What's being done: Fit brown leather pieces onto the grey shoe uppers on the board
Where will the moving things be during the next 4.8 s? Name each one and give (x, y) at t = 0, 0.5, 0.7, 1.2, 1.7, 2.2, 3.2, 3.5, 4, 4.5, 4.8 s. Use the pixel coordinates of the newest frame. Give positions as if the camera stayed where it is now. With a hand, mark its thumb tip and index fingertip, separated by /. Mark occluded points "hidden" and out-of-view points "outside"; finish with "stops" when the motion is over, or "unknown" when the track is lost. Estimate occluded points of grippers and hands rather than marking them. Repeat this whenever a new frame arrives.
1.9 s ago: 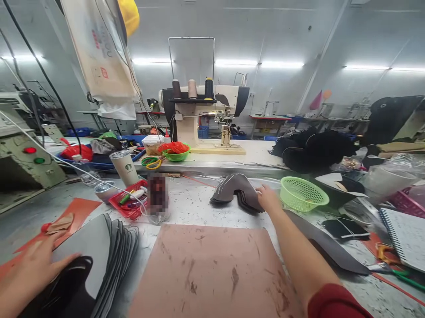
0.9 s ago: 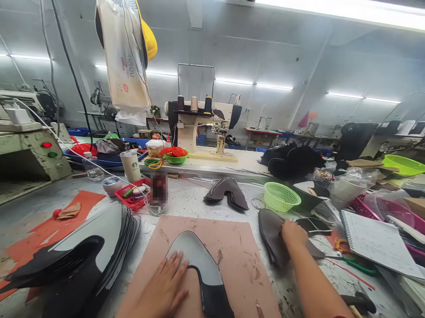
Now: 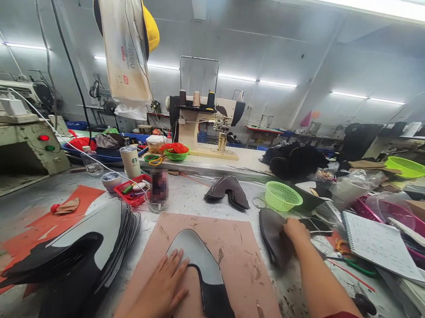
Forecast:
grey and black shoe upper: (193, 253) (201, 253) (185, 245) (184, 238) hidden hidden hidden hidden hidden hidden hidden
brown leather piece: (275, 228) (253, 220) (213, 263) (197, 257) (196, 254) (197, 253) (216, 261) (216, 258) (191, 274) (202, 256) (202, 246)
left hand: (186, 287)/(189, 260) (195, 291)/(196, 256) (199, 270)/(196, 236) (183, 257)/(189, 244) (183, 251)/(188, 242) (184, 250)/(188, 244) (219, 278)/(209, 233) (217, 287)/(210, 233) (200, 245)/(207, 236) (189, 258)/(195, 252) (204, 291)/(208, 261)
right hand: (286, 224)/(286, 223) (258, 238)/(241, 224) (231, 276)/(211, 265) (210, 257)/(200, 245) (208, 251)/(200, 242) (208, 249)/(201, 241) (236, 301)/(232, 299) (235, 308)/(220, 283) (215, 262)/(203, 253) (226, 277)/(223, 276) (226, 292)/(225, 271)

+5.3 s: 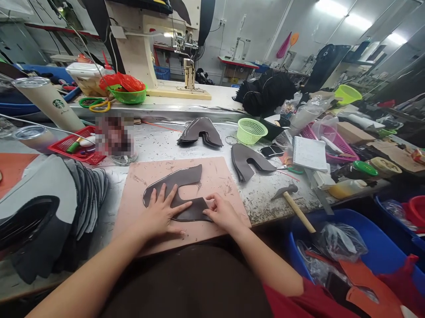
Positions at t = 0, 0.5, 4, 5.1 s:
brown leather piece: (174, 185) (170, 183) (199, 126) (199, 126)
grey and black shoe upper: (50, 193) (50, 193) (185, 187) hidden
brown leather piece: (247, 155) (247, 155) (218, 149) (173, 193)
left hand: (183, 233)/(188, 202) (184, 228)/(187, 200) (176, 196)/(173, 180) (160, 196)/(164, 188)
right hand: (205, 211)/(206, 201) (188, 213)/(177, 194) (221, 168)/(206, 161) (186, 190)/(178, 185)

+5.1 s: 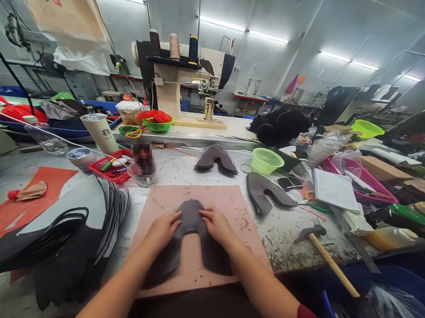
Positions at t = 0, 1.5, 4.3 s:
brown leather piece: (191, 219) (204, 223) (218, 153)
grey and black shoe upper: (80, 203) (80, 203) (171, 203)
left hand: (178, 220)/(182, 212) (202, 242)/(203, 206) (150, 211)/(148, 201)
right hand: (205, 218)/(196, 211) (225, 276)/(205, 261) (265, 183)/(263, 184)

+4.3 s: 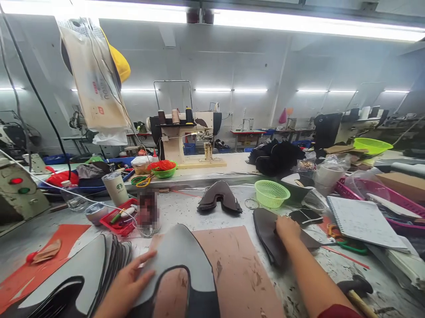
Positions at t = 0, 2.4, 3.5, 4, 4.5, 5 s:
grey and black shoe upper: (178, 254) (198, 276) (201, 271) hidden hidden hidden
left hand: (152, 266)/(152, 254) (193, 312)/(194, 284) (191, 306)/(193, 281) unknown

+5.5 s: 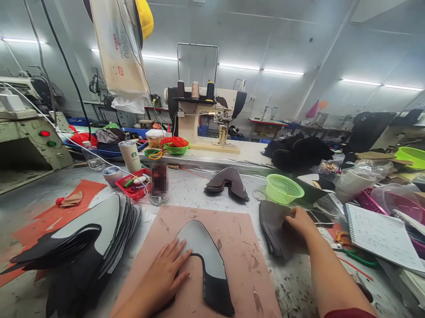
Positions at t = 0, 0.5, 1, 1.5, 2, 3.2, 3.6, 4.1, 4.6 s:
grey and black shoe upper: (199, 244) (199, 254) (176, 260) hidden hidden hidden hidden hidden hidden
brown leather piece: (279, 219) (260, 220) (198, 305) (193, 250) (194, 250) (213, 256) (208, 255) (192, 254) (197, 259)
left hand: (186, 271)/(192, 250) (190, 290)/(191, 258) outside/(191, 296) (182, 248)/(186, 239) (183, 249)/(188, 241) (216, 263)/(210, 231) (204, 278)/(209, 235) (195, 256)/(202, 242) (183, 272)/(189, 271)
right hand: (288, 217)/(288, 213) (270, 242)/(257, 236) outside/(206, 315) (203, 250)/(196, 241) (206, 251)/(198, 242) (233, 304)/(230, 305) outside/(209, 303) (202, 243)/(196, 228) (222, 287)/(216, 281)

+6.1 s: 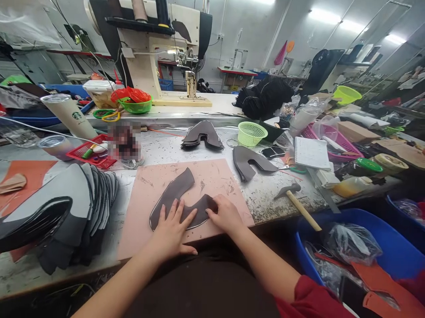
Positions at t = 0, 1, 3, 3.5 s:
brown leather piece: (174, 196) (174, 196) (199, 127) (199, 127)
left hand: (194, 252)/(193, 210) (188, 223)/(188, 209) unknown
right hand: (209, 208)/(210, 205) (194, 216)/(192, 201) (223, 139)/(224, 139) (249, 152)/(249, 152)

